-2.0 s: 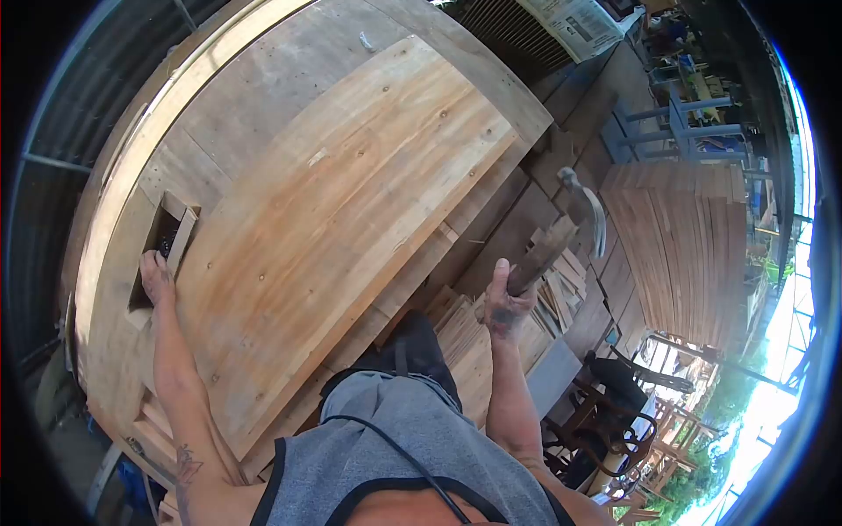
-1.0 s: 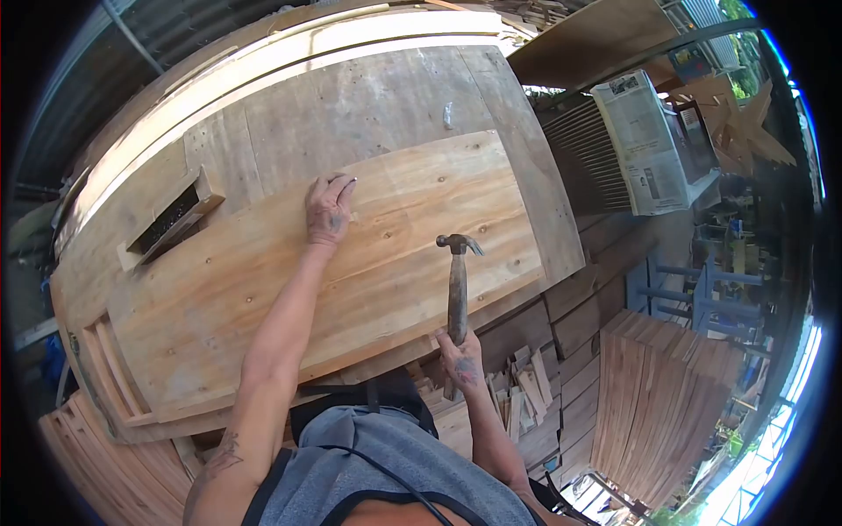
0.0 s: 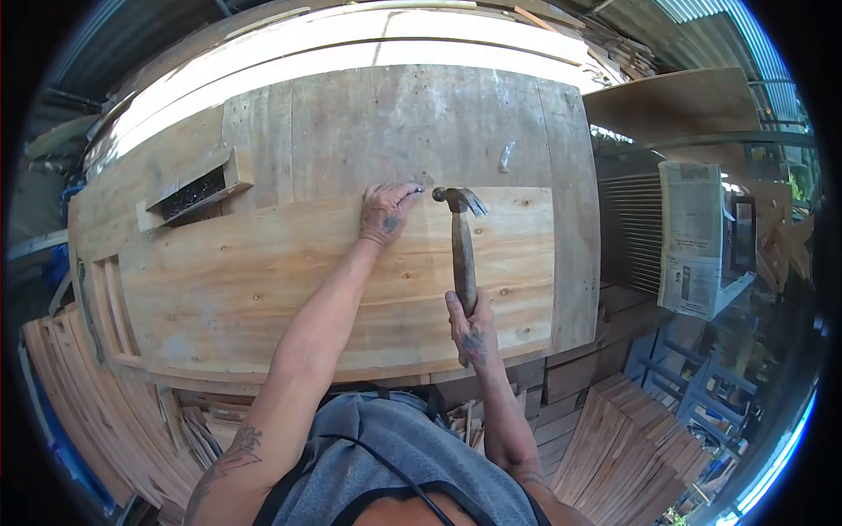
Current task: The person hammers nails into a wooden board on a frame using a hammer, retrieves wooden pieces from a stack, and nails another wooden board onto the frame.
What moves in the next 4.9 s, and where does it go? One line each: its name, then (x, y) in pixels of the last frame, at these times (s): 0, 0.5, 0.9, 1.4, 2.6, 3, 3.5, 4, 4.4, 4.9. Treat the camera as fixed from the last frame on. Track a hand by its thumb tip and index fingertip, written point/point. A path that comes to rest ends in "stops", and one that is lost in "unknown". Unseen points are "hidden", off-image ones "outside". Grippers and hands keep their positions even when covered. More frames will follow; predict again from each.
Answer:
claw hammer: (463, 256) (445, 240) (453, 236) (456, 226) (486, 245) (538, 279) (444, 243) (454, 243) (460, 241) (463, 219)
left hand: (415, 195)/(417, 191) (412, 195)/(414, 190) (406, 196)/(409, 185) (393, 193)/(389, 181) (385, 189)/(381, 172) (379, 186)/(375, 168) (374, 185)/(372, 167) (209, 182)/(205, 170) (202, 198)/(197, 188) (204, 182)/(202, 179)
right hand: (451, 296)/(460, 303) (443, 277)/(460, 286) (450, 271)/(466, 280) (458, 261)/(473, 271) (470, 267)/(482, 272) (478, 272)/(484, 282) (452, 271)/(464, 281) (454, 276)/(469, 286) (454, 270)/(470, 281) (464, 258)/(478, 273)

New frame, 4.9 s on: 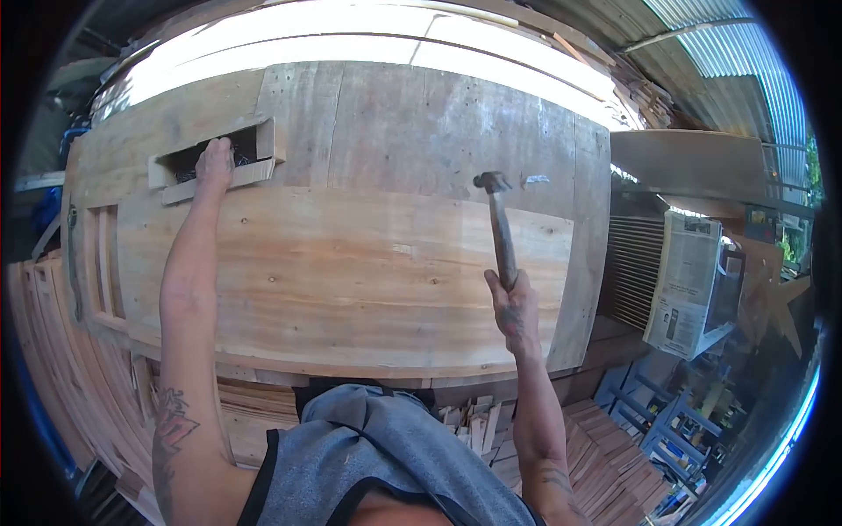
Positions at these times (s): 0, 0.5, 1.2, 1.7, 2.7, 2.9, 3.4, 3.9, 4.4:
claw hammer: (501, 237) (530, 225) (448, 319) (372, 351) (296, 398) (275, 403) (212, 402) (222, 391) (226, 426)
small nail: hidden hidden hidden (170, 343) (193, 350) (194, 351) (196, 350) hidden hidden
left hand: (230, 146)/(228, 143) (231, 150)/(228, 146) (238, 305)/(236, 295) (171, 347)/(170, 341) (194, 354)/(195, 350) (195, 354)/(195, 350) (197, 355)/(195, 352) (201, 364)/(189, 346) (191, 350)/(183, 316)
right hand: (497, 274)/(506, 290) (497, 269)/(508, 281) (432, 345)/(445, 356) (357, 376)/(371, 387) (287, 419)/(294, 422) (272, 428)/(285, 433) (216, 428)/(234, 429) (228, 417)/(246, 421) (223, 435)/(214, 436)

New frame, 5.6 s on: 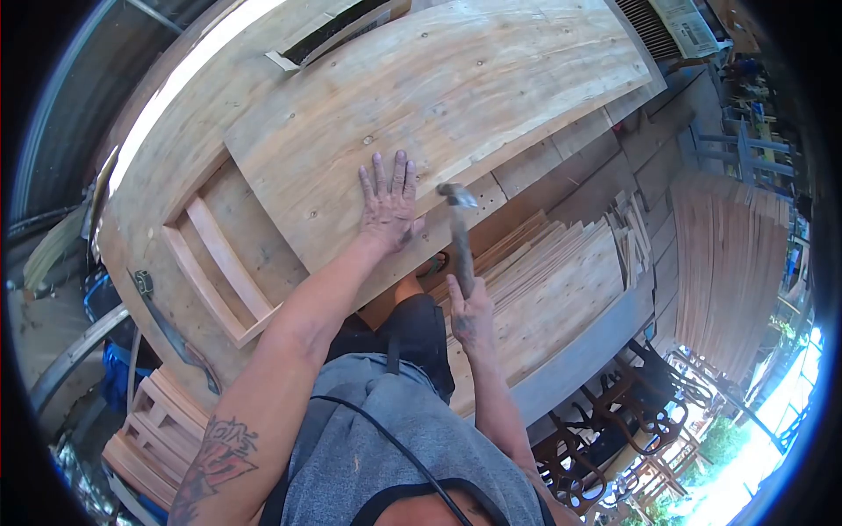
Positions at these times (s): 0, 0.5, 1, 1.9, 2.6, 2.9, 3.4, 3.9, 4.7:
claw hammer: (460, 246) (494, 263) (465, 251) (482, 237) (478, 240) (483, 233) (483, 242) (481, 242) (485, 219)
right hand: (462, 279)/(472, 286) (473, 289)/(476, 289) (462, 277)/(466, 286) (477, 273)/(486, 277) (485, 265)/(495, 270) (477, 267)/(488, 275) (483, 269)/(492, 276) (479, 269)/(489, 275) (477, 256)/(484, 261)

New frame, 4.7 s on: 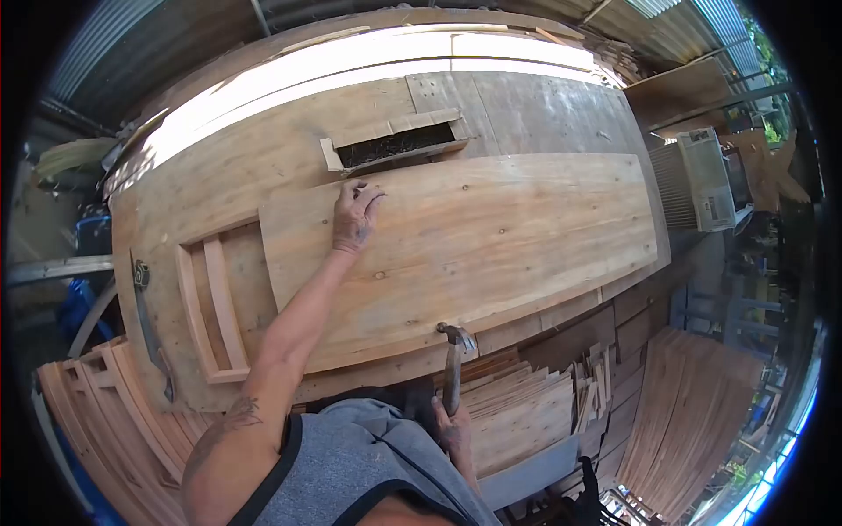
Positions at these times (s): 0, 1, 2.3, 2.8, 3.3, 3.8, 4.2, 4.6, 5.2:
claw hammer: (453, 372) (480, 310) (448, 229) (456, 238) (452, 238) (439, 243) (653, 250) (542, 135) (521, 186)
small nail: (358, 189) (395, 194) hidden hidden hidden hidden hidden hidden hidden
left hand: (376, 198)/(376, 191) (398, 198)/(398, 192) (384, 202)/(375, 190) (381, 202)/(373, 192) (381, 202)/(374, 190) (358, 261)/(331, 232) stops
right hand: (435, 400)/(440, 404) (465, 346)/(471, 355) (445, 256)/(461, 264) (447, 257)/(462, 270) (447, 264)/(462, 276) (445, 264)/(457, 273) (497, 216)/(496, 223) (464, 189)/(473, 213) (441, 233)/(450, 249)

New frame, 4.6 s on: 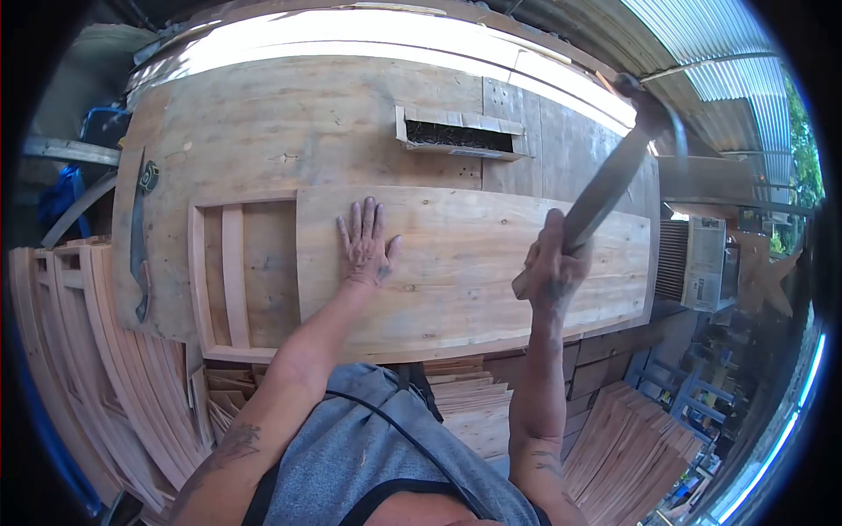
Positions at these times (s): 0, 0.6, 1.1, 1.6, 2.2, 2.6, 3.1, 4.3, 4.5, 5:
claw hammer: (603, 191) (564, 222) (456, 286) (408, 277) (430, 307) stops
small gray plywood board: hidden hidden hidden hidden hidden hidden hidden (167, 363) (200, 314) (220, 289)
left hand: (396, 238)/(378, 201) (398, 238)/(381, 203) (374, 249)/(358, 222) (332, 358)/(306, 342) (223, 399)/(235, 402) (196, 383)/(209, 382) (200, 382)/(206, 378) (190, 442)/(195, 429) (199, 387)/(196, 369) (225, 369)/(195, 338)
right hand: (550, 220)/(545, 240) (501, 243)/(500, 258) (447, 336)/(466, 331) (354, 337)/(358, 312) (217, 363)/(211, 332) (220, 356)/(218, 328) (234, 349)/(214, 329) (193, 377)/(216, 360) (221, 335)/(249, 329) (250, 324)/(269, 319)

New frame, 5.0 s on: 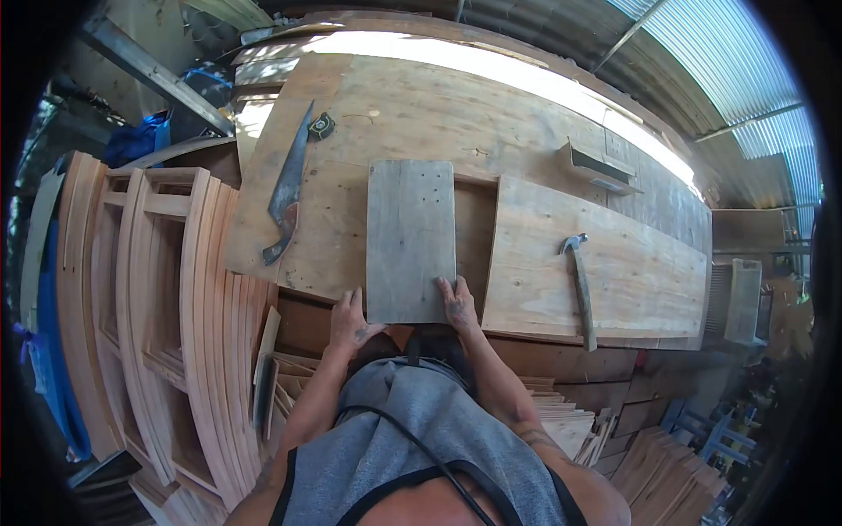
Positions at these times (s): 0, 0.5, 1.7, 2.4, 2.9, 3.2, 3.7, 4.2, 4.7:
small gray plywood board: (410, 242) (415, 241) (441, 242) (445, 243) stops
left hand: (386, 325)/(357, 288) (385, 324)/(364, 283) (402, 322)/(402, 280) stops
right hand: (441, 278)/(449, 281) (450, 278)/(454, 288) (469, 330)/(475, 292) (471, 331)/(476, 299) (471, 329)/(477, 299) (470, 330)/(478, 298) (470, 328)/(477, 299) (470, 329)/(478, 299) (672, 346)/(674, 297)

